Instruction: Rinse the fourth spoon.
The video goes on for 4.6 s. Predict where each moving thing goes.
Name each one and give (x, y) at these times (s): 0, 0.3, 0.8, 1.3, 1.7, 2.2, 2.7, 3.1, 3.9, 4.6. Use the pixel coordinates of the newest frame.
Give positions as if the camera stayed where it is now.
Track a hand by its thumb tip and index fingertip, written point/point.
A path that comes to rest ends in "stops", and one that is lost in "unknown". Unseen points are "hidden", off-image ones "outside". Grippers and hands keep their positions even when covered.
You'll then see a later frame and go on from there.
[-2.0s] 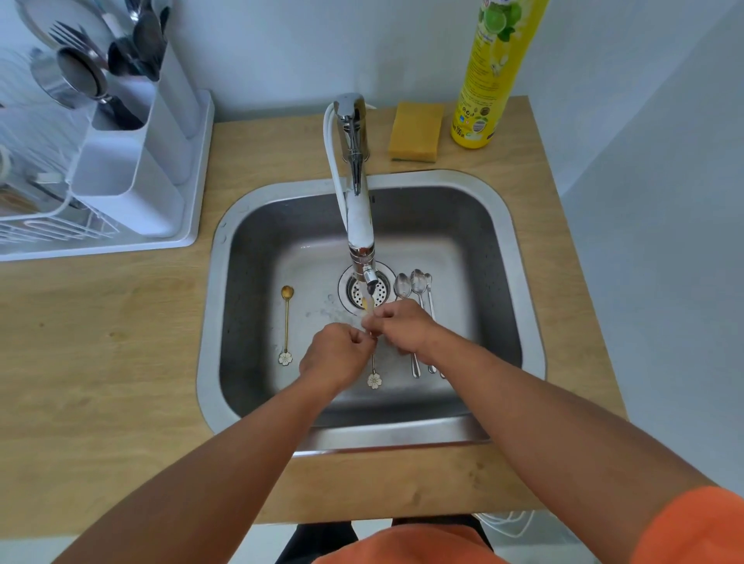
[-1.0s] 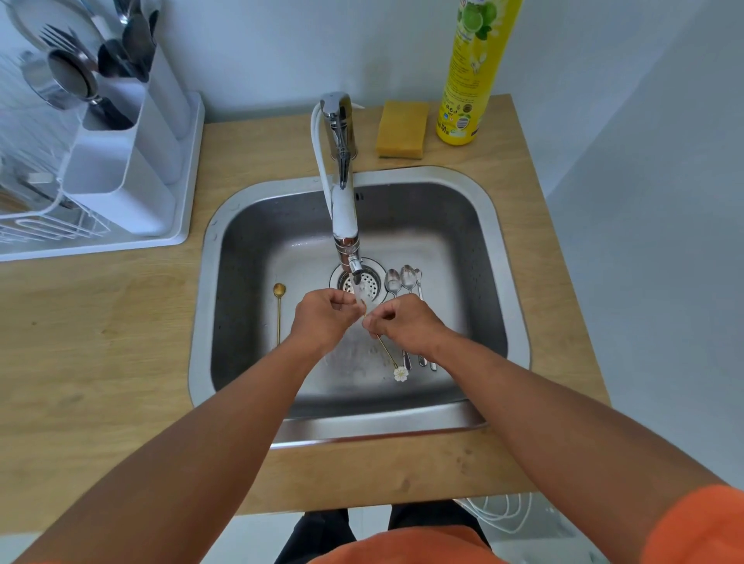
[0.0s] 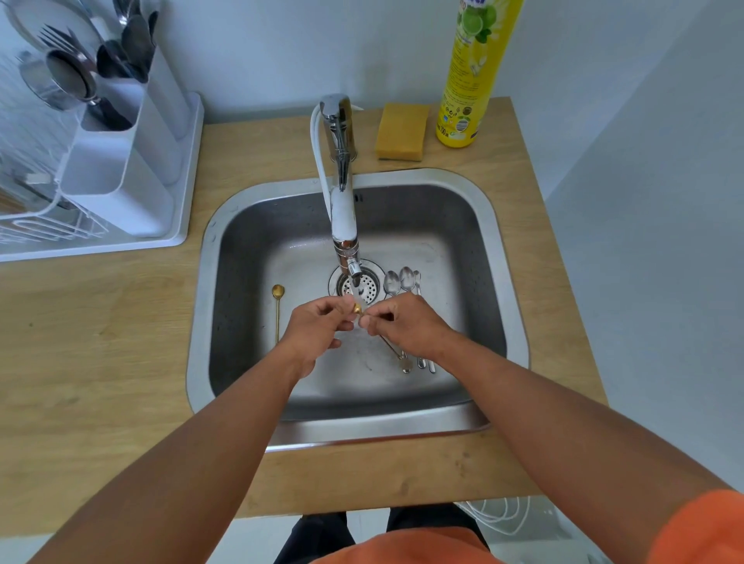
gold spoon with flower handle: (381, 337) (385, 328) (380, 320) (377, 318) (372, 326) (373, 327) (362, 307) (354, 314) (353, 315) (426, 312)
left hand: (350, 296)/(354, 304) (355, 298)/(356, 302) (340, 286)/(351, 300) (359, 293)/(355, 299) (359, 289)/(357, 285) (340, 285)/(344, 286) (363, 313)/(372, 321) (356, 308)/(370, 315) (358, 316)/(358, 322) (277, 309)/(270, 304)
right hand: (363, 322)/(361, 329) (367, 313)/(369, 324) (362, 311)/(363, 316) (361, 308)/(369, 322) (361, 310)/(366, 328) (358, 305)/(361, 322) (360, 286)/(357, 291) (354, 291)/(352, 296) (359, 292)/(355, 301) (432, 293)/(433, 298)

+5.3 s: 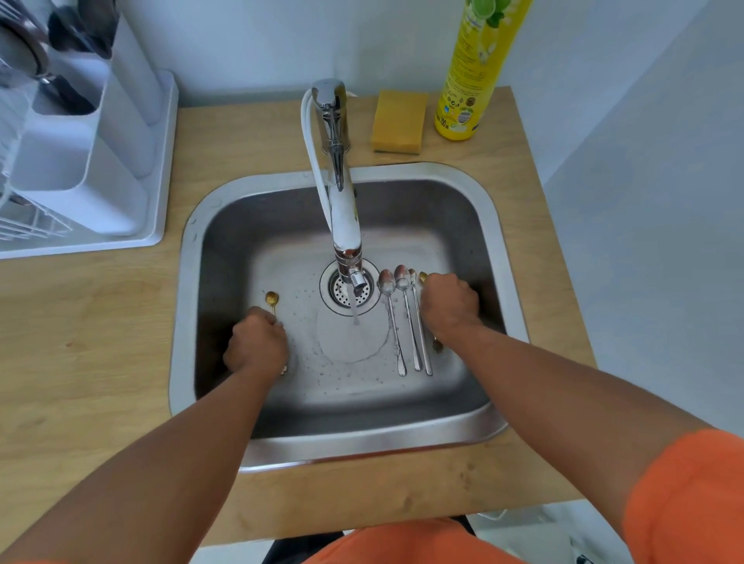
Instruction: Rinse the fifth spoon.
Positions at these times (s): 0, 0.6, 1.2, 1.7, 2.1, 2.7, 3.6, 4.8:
gold spoon with flower handle: (278, 333) (283, 341) (331, 334) (350, 344) (356, 348) (368, 342) (375, 337) (369, 342)
left hand: (277, 323)/(273, 323) (281, 332)/(283, 335) (328, 320)/(327, 319) (354, 324)/(346, 329) (351, 310)/(346, 302) (347, 304)/(346, 297) (336, 277)/(359, 304) (364, 306)/(358, 304)
right hand: (440, 296)/(433, 294) (438, 298)/(432, 296) (384, 283)/(394, 299) (346, 319)/(352, 325) (343, 324)/(355, 338) (356, 316)/(358, 329) (357, 314)/(362, 326) (357, 315)/(362, 333)

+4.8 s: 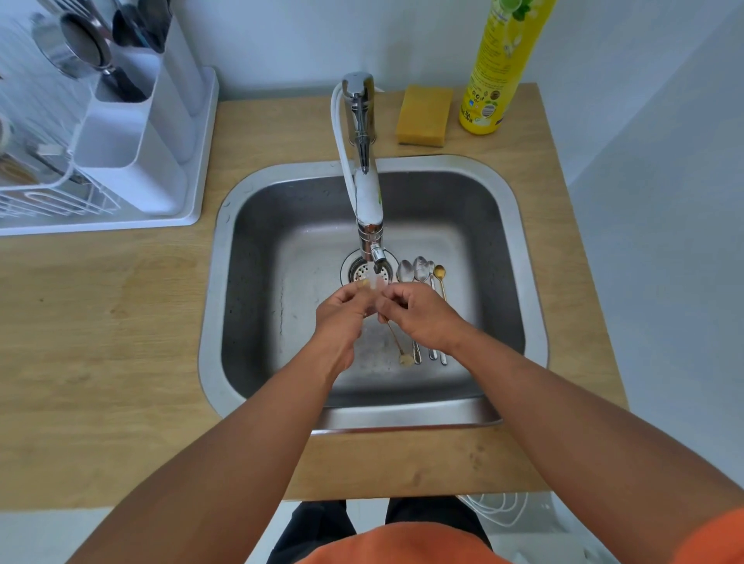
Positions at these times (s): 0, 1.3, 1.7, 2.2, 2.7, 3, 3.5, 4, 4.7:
gold spoon with flower handle: (386, 322) (375, 298) (375, 298) (373, 294) (365, 310) (364, 317) (375, 298) (373, 303) (449, 302)
left hand: (382, 290)/(377, 289) (374, 309)/(384, 314) (374, 305)/(383, 316) (374, 296)/(374, 307) (357, 291)/(364, 295) (367, 279)/(372, 288) (375, 312)/(390, 321) (376, 316)/(390, 325) (379, 338)/(382, 343)
right hand: (375, 298)/(379, 316) (382, 273)/(378, 284) (379, 272)/(374, 278) (372, 288)/(369, 295) (365, 295)/(362, 306) (362, 305)/(361, 318) (377, 279)/(372, 289) (371, 286)/(368, 291) (458, 298)/(453, 300)

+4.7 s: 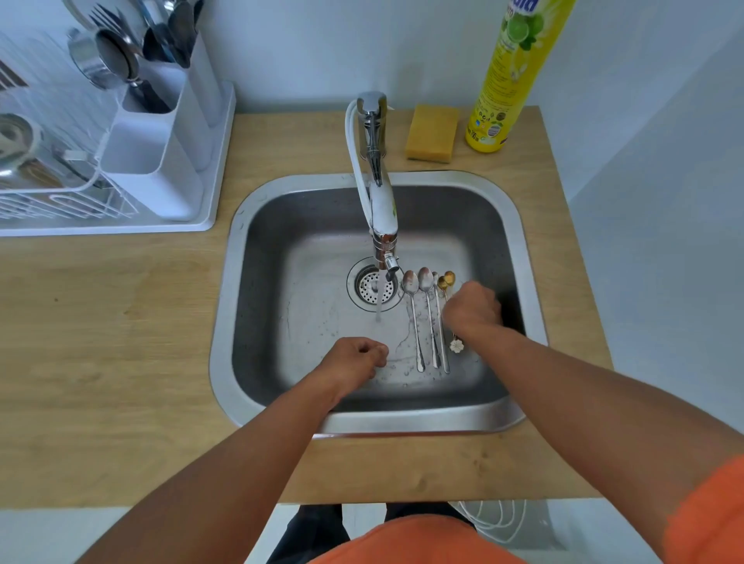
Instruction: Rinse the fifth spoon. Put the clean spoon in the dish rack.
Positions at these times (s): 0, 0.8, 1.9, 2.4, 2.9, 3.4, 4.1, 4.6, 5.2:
long silver spoon: (415, 322) (415, 322) (415, 322) (415, 322) (419, 321) (400, 331) (291, 273) (6, 95) (91, 157)
long silver spoon: (431, 319) (431, 319) (431, 319) (431, 319) (431, 319) (432, 319) (395, 336) (316, 314) (215, 148)
left hand: (384, 345)/(387, 350) (377, 343)/(381, 351) (339, 173)/(361, 121) (387, 315)/(384, 321) (419, 318)/(407, 332) (399, 323)/(389, 337) (285, 266)/(287, 276) (30, 103)/(32, 117) (103, 151)/(105, 158)
right hand: (462, 308)/(457, 310) (460, 316)/(459, 315) (438, 314)/(438, 316) (436, 321)/(438, 322) (435, 318)/(440, 317) (433, 310)/(437, 314) (391, 336)/(401, 344) (315, 316)/(324, 319) (213, 162)/(217, 160)

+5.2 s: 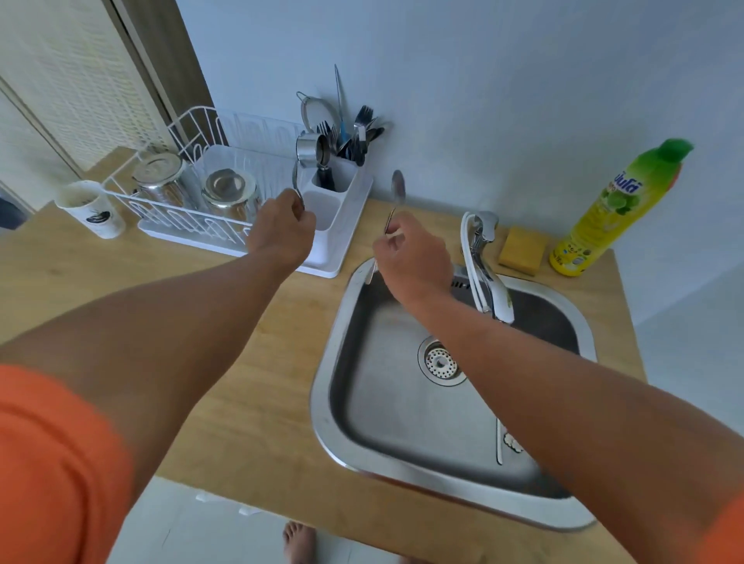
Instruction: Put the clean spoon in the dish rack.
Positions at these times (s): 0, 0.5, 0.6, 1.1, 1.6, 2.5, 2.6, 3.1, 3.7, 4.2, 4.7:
gold spoon with flower handle: (508, 430) (508, 430) (508, 430) (508, 430) (508, 430) (508, 430) (508, 430) (508, 430) (503, 406) (445, 398) (378, 331)
long silver spoon: (298, 213) (300, 225) (299, 228) (324, 230) stops
long silver spoon: (386, 228) (328, 161) (320, 175) (334, 205) stops
thin silver spoon with small bowl: (499, 428) (499, 428) (499, 428) (499, 428) (499, 428) (499, 428) (499, 428) (493, 412) (441, 399) (388, 303) (258, 158)
left hand: (303, 210)/(300, 214) (300, 221)/(299, 226) (301, 223)/(299, 230) (321, 268)/(318, 273) (387, 306)/(389, 311) (488, 399)/(478, 403) (495, 398)/(483, 402) (487, 405)/(487, 404) (456, 391)/(446, 396) (388, 301)/(381, 308) (259, 162)/(252, 168)
right hand: (385, 237)/(387, 237) (334, 162)/(332, 173) (327, 173)/(326, 187) (347, 231)/(340, 220) (423, 367)/(416, 365) (519, 416)/(517, 411) (519, 414)/(517, 410) (511, 403)/(514, 402) (509, 407)/(511, 409) (445, 398)/(451, 401) (378, 329)/(385, 336)

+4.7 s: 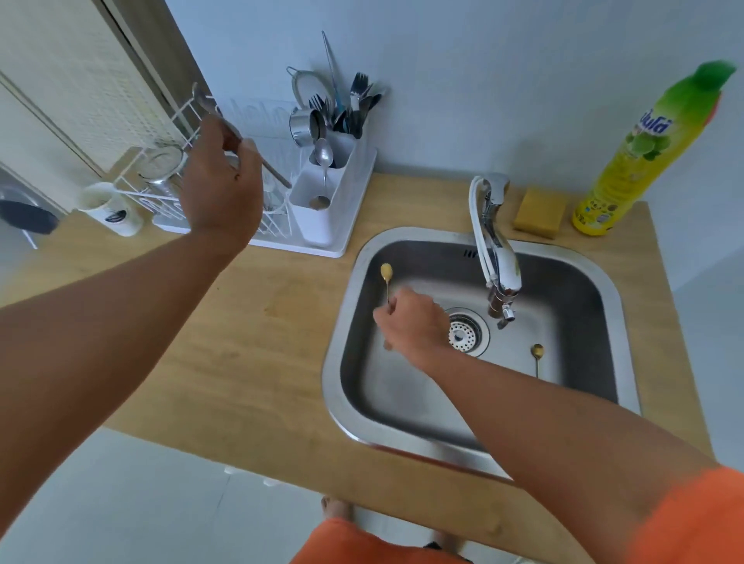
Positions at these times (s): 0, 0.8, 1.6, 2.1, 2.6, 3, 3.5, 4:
gold spoon with flower handle: (387, 308) (332, 146) (329, 187) (329, 187) (329, 187) (329, 187) (329, 187) hidden
gold spoon with flower handle: (537, 377) (537, 377) (537, 377) (537, 377) (537, 384) (483, 377) (361, 221) (324, 153)
thin silver spoon with small bowl: (242, 140) (309, 176) stops
left hand: (241, 144)/(237, 151) (297, 216)/(293, 231) (327, 274)/(328, 277) (326, 311)/(321, 297) (327, 308)/(322, 278) stops
right hand: (385, 306)/(393, 313) (336, 150)/(334, 159) (399, 297)/(389, 297) (513, 368)/(517, 366) (534, 393)/(545, 393) (488, 373)/(492, 376) (363, 222)/(368, 229) (336, 147)/(334, 157)

